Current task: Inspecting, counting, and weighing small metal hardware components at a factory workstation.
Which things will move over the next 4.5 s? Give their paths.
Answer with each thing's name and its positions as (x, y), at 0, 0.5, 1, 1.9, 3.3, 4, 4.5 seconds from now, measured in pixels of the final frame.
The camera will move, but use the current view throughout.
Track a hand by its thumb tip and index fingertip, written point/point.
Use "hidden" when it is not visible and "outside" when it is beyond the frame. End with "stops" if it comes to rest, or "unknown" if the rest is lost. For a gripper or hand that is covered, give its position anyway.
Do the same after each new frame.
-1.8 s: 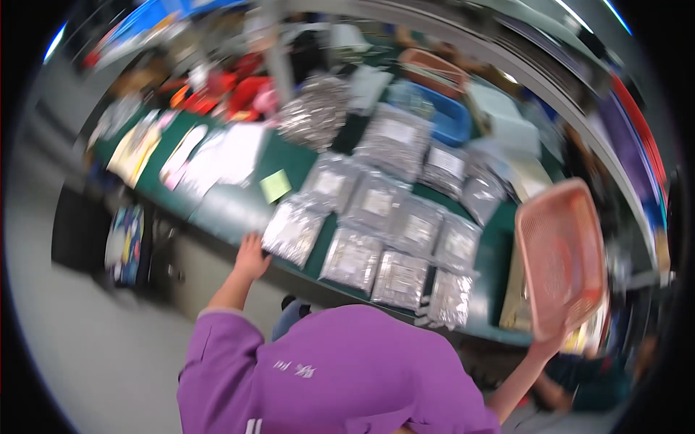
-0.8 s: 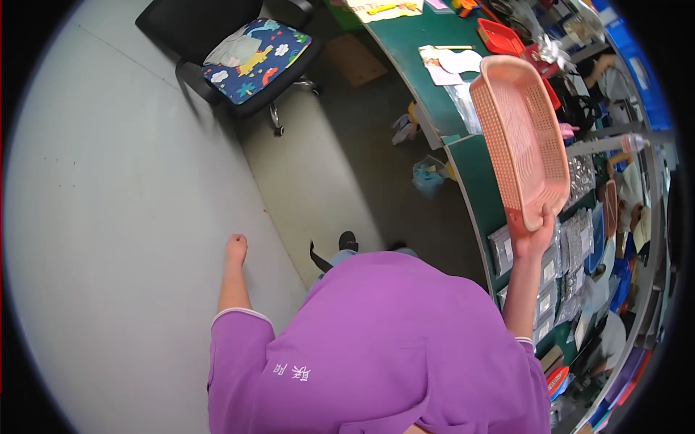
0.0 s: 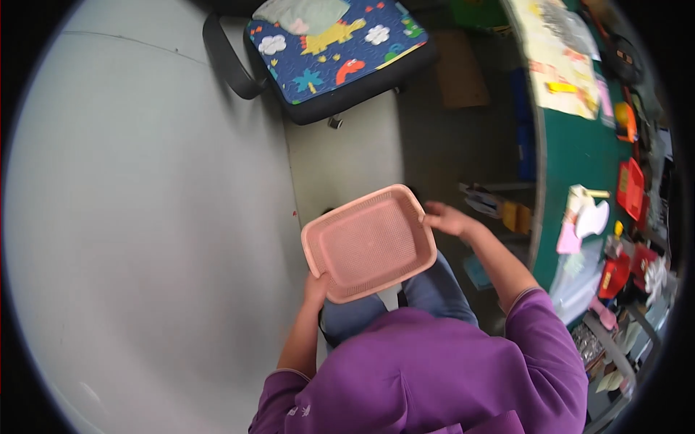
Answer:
pink perforated plastic basket: (369, 243) (311, 189) (318, 175) (397, 40) hidden hidden hidden
left hand: (329, 270)/(328, 263) (313, 240)/(303, 243) (319, 229)/(312, 229) (358, 109)/(366, 101) (539, 44)/(540, 35) (566, 324)/(557, 317) (485, 405)/(480, 402)
right hand: (419, 220)/(425, 204) (325, 145)/(320, 139) (337, 134)/(336, 128) (445, 271)/(445, 270) (391, 259)/(395, 261) (314, 316)/(313, 318) (370, 386)/(368, 387)

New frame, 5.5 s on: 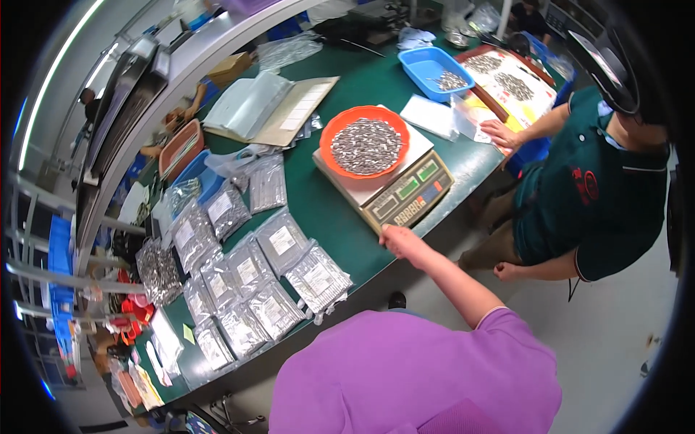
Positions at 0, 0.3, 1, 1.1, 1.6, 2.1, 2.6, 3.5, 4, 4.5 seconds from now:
pink perforated plastic basket: (129, 388) (129, 388) (129, 388) (129, 388) (129, 388) (129, 388) (129, 388) (131, 389) (128, 387) (168, 371)
left hand: (293, 366)/(298, 365) (294, 367)/(298, 364) (271, 370)/(271, 363) (264, 372)/(266, 365) (248, 402)/(248, 396) outside/(240, 433) (193, 429)/(193, 427) (145, 401)/(151, 404) (148, 404)/(152, 408) (148, 392)/(153, 390)
right hand: (382, 229)/(381, 244) (336, 284)/(327, 283) (250, 381)/(242, 379) (243, 383)/(240, 383) (234, 404)/(232, 405) outside (183, 432)/(182, 430) (157, 402)/(159, 400) (151, 402)/(150, 391) (194, 396)/(194, 390)

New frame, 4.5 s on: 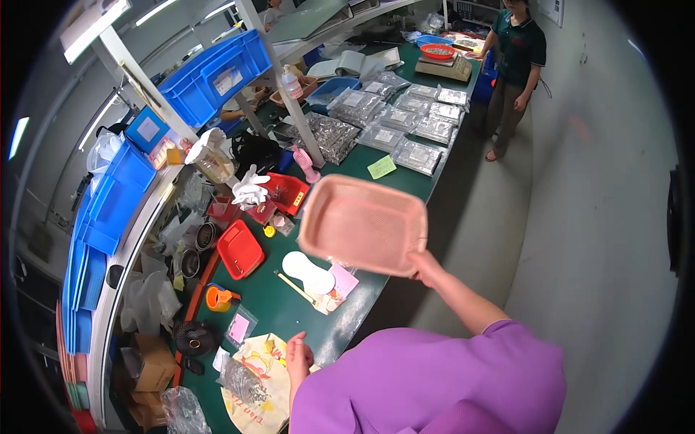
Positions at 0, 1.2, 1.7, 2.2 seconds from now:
pink perforated plastic basket: (364, 226) (398, 177) (386, 186) (386, 186)
left hand: (299, 339)/(306, 335) (325, 383)/(327, 378) (335, 379)/(339, 376) (305, 407)/(313, 405)
right hand: (407, 254)/(402, 252) (415, 200)/(415, 196) (379, 378)/(384, 380) (358, 367)/(356, 366)

